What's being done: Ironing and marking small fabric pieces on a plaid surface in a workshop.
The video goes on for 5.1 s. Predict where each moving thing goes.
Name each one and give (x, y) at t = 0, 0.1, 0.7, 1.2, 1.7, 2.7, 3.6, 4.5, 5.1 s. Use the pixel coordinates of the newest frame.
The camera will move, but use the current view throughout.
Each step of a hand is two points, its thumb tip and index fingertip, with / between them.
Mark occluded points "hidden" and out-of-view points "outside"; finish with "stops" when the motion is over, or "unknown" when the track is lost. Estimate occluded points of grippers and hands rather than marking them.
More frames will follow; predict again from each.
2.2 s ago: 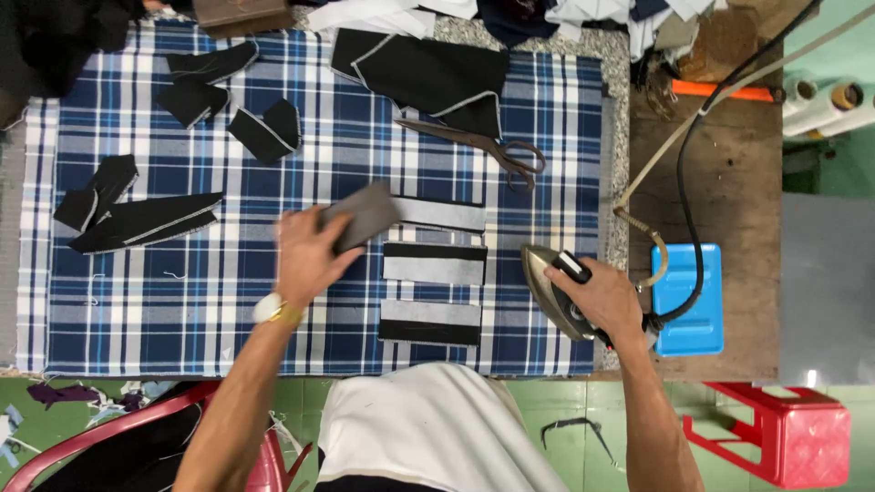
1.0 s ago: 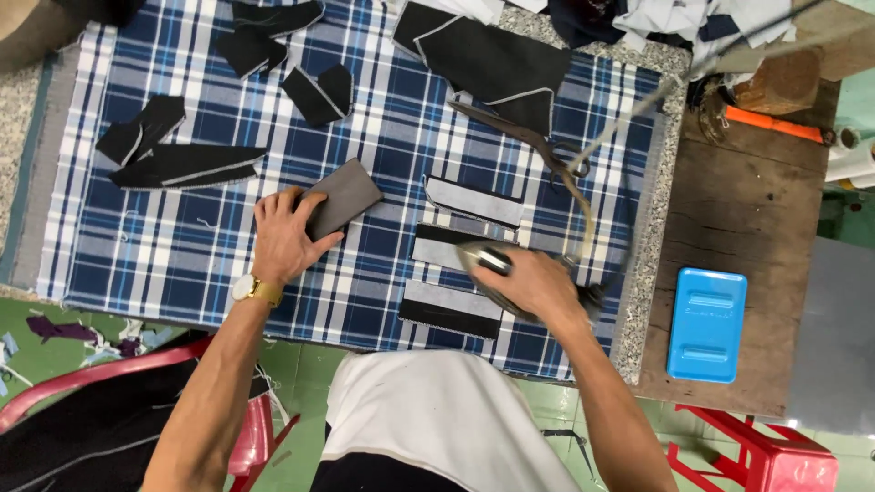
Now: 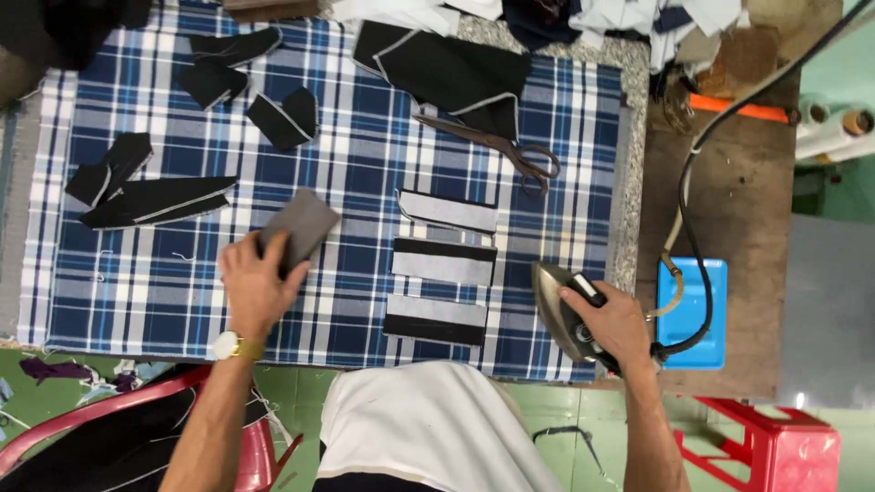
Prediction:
steam iron: (577, 314) (554, 296) (415, 209) (517, 247) (586, 294) (584, 294) (582, 287) stops
gray-brown pressing block: (287, 238) (275, 237) (274, 238) (275, 236) (260, 236) stops
narrow gray and black fabric strip: (447, 212) (447, 212) (447, 212) (447, 212) (447, 212) (397, 177) (368, 186) stops
black and gray fabric rectangle: (444, 261) (444, 261) (444, 261) (444, 261) (444, 261) (444, 261) (447, 262) (410, 219) (383, 215)
left hand: (309, 264)/(287, 233) (298, 263)/(268, 232) (294, 258)/(265, 231) (295, 258)/(266, 230) (307, 242)/(294, 222) (362, 204)/(356, 197) (415, 253)/(417, 232) (378, 233)/(378, 226) (411, 314)/(414, 295)
right hand: (556, 291)/(578, 303) (531, 277)/(555, 288) (360, 188)/(400, 200) (481, 221)/(512, 241) (569, 260)/(590, 285) (568, 260)/(589, 283) (563, 254)/(588, 268) stops

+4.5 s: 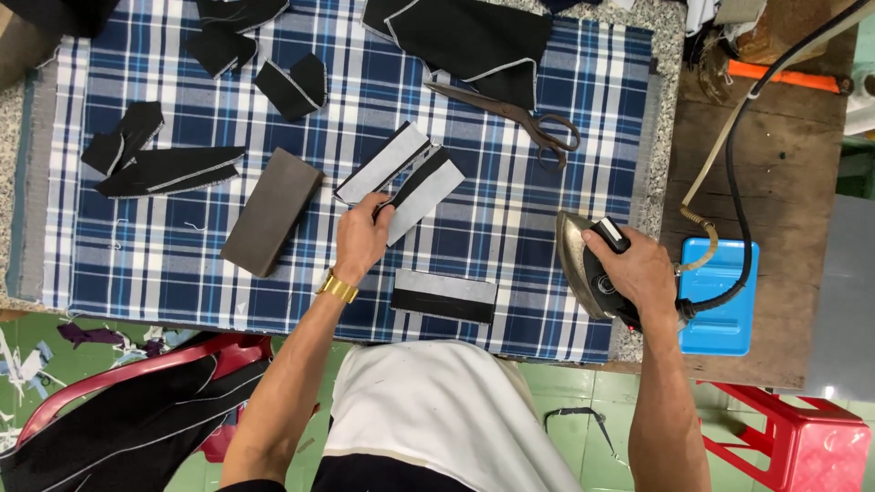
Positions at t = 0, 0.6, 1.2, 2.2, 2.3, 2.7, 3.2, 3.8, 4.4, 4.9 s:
steam iron: (597, 268) (598, 265) (627, 306) (725, 292) stops
black and gray fabric rectangle: (421, 194) (394, 191) stops
black and gray fabric rectangle: (444, 297) (446, 296) (442, 294) (480, 217) (476, 211) (470, 229) (477, 227) stops
large tailor's scissors: (513, 113) (513, 113) (513, 113) (513, 113) (513, 113) (513, 113) (513, 113) (513, 113) (555, 134) (555, 133)
left hand: (388, 208)/(389, 201) (421, 292)/(424, 273) (422, 303)/(395, 284) (475, 200)/(484, 173) (488, 228)/(487, 202) (488, 287)/(480, 251) (365, 224)/(354, 199) outside outside outside
right hand: (580, 231)/(607, 244) (579, 233)/(607, 248) (621, 273)/(635, 293) (768, 243)/(751, 282) (775, 244)/(781, 262) (602, 226)/(610, 216) (493, 206)/(500, 190) (488, 142)/(496, 124) (570, 155)/(562, 154) (570, 153)/(562, 155)

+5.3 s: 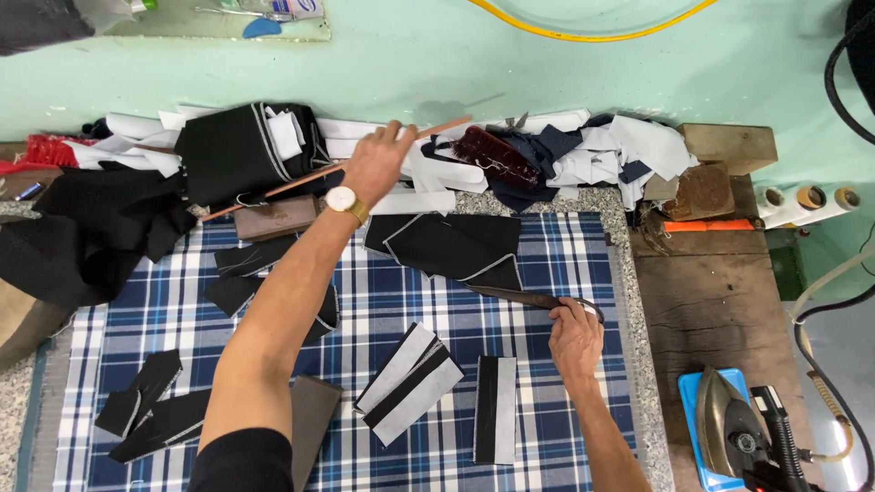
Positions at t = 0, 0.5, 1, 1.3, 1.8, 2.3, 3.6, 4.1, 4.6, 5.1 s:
long wooden ruler: (336, 167) (337, 204) (244, 413) (242, 413) (246, 406) (264, 425) (438, 452) (497, 443) stops
silver marking pen: hidden hidden hidden hidden hidden hidden (531, 487) (571, 460) (590, 449) (546, 418)
left hand: (400, 143)/(413, 132) (354, 206)/(365, 179) (191, 348)/(187, 350) (202, 378)/(191, 382) (222, 388)/(207, 390) (223, 387)/(197, 381) (450, 485)/(444, 458) (511, 488)/(482, 442) (512, 490)/(490, 438) (513, 489)/(490, 437)
right hand: (560, 319)/(553, 320) (560, 308)/(556, 309) (424, 167)/(421, 162) (304, 64)/(297, 55) (292, 16)/(280, 4) (418, 263)/(412, 254) (512, 472)/(501, 457) (587, 466)/(579, 441) (588, 451)/(610, 427) (535, 418)/(529, 406)

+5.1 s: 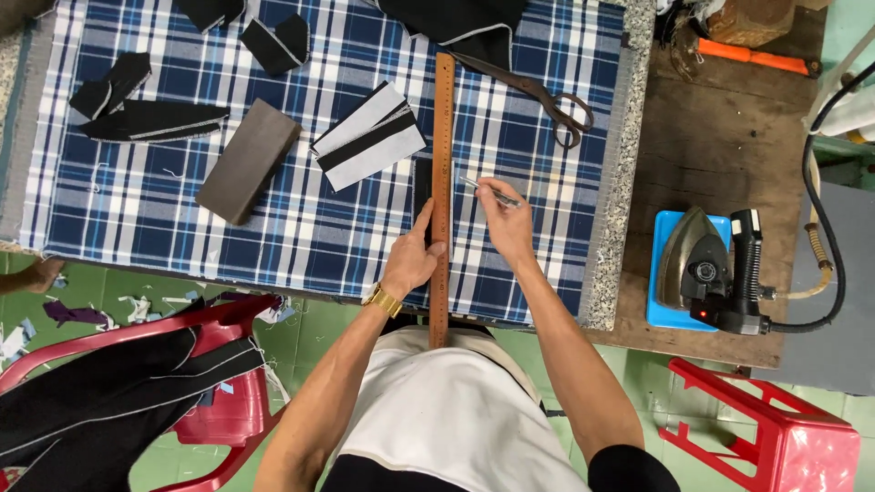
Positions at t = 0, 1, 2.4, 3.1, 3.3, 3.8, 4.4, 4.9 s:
silver marking pen: (492, 193) (479, 183) (478, 180) (475, 191) (473, 244) (477, 176) (486, 280) (508, 254)
right hand: (481, 188)/(478, 181) (467, 185)/(466, 171) (465, 182)/(464, 170) (462, 192)/(459, 183) (459, 244)/(455, 234) (460, 181)/(459, 193) (476, 282)/(471, 272) (497, 253)/(492, 241)

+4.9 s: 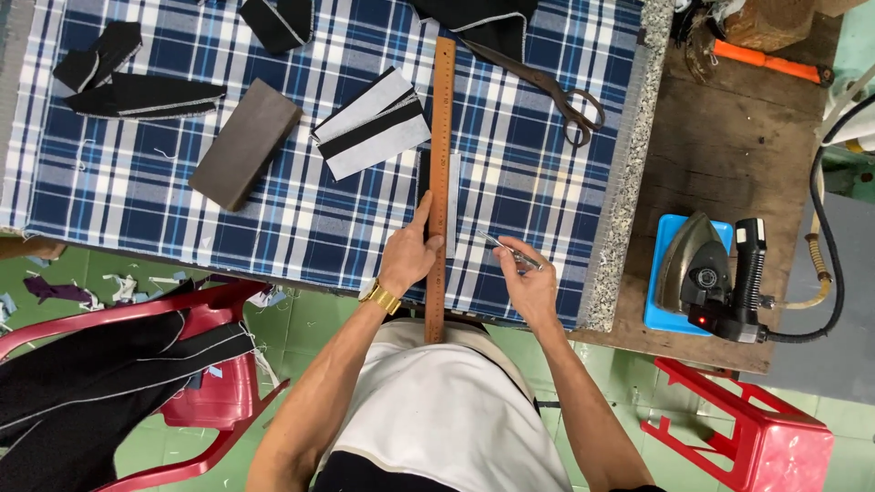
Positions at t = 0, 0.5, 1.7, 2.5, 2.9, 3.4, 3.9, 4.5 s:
long wooden ruler: (439, 190) (444, 189) (444, 188) (441, 187) (440, 187) (440, 189) (426, 187) (337, 138)
silver marking pen: (514, 253) (505, 241) (497, 204) (474, 175) (466, 268) (470, 190) (510, 189) (477, 68)
left hand: (440, 243)/(430, 194) (442, 241)/(434, 192) (442, 241)/(434, 192) (442, 241)/(433, 191) (439, 241)/(432, 191) (440, 243)/(431, 193) (427, 240)/(418, 196) (416, 251)/(420, 237)
right hand: (503, 252)/(498, 239) (494, 243)/(491, 231) (484, 206)/(481, 194) (466, 176)/(462, 164) (456, 273)/(457, 267) (455, 189)/(454, 184) (519, 214)/(506, 178) (561, 139)/(562, 117)

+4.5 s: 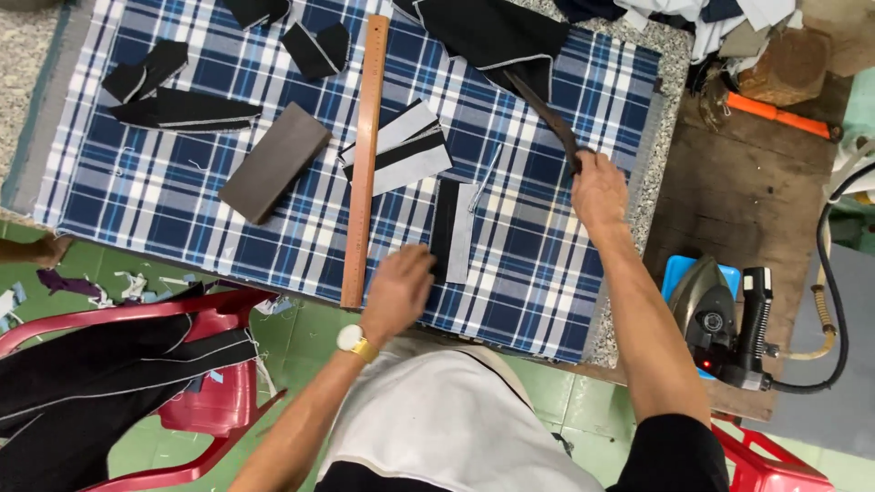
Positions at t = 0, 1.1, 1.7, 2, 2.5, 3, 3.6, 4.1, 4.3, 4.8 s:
black and gray fabric rectangle: (453, 231) (471, 266) (457, 244) stops
large tailor's scissors: (558, 127) (536, 370) (523, 367) (523, 360) (518, 347) (518, 345) (518, 344) (512, 335) stops
left hand: (431, 275)/(436, 261) (469, 243)/(471, 228) (461, 271)/(454, 248) stops
right hand: (577, 176)/(579, 155) (550, 416)/(528, 389) (536, 417)/(523, 393) (524, 392)/(523, 367) (520, 387)/(524, 363) (519, 387)/(521, 364) (519, 390)/(521, 366) (512, 376)/(519, 358) (509, 371)/(517, 355) (508, 371)/(511, 357)

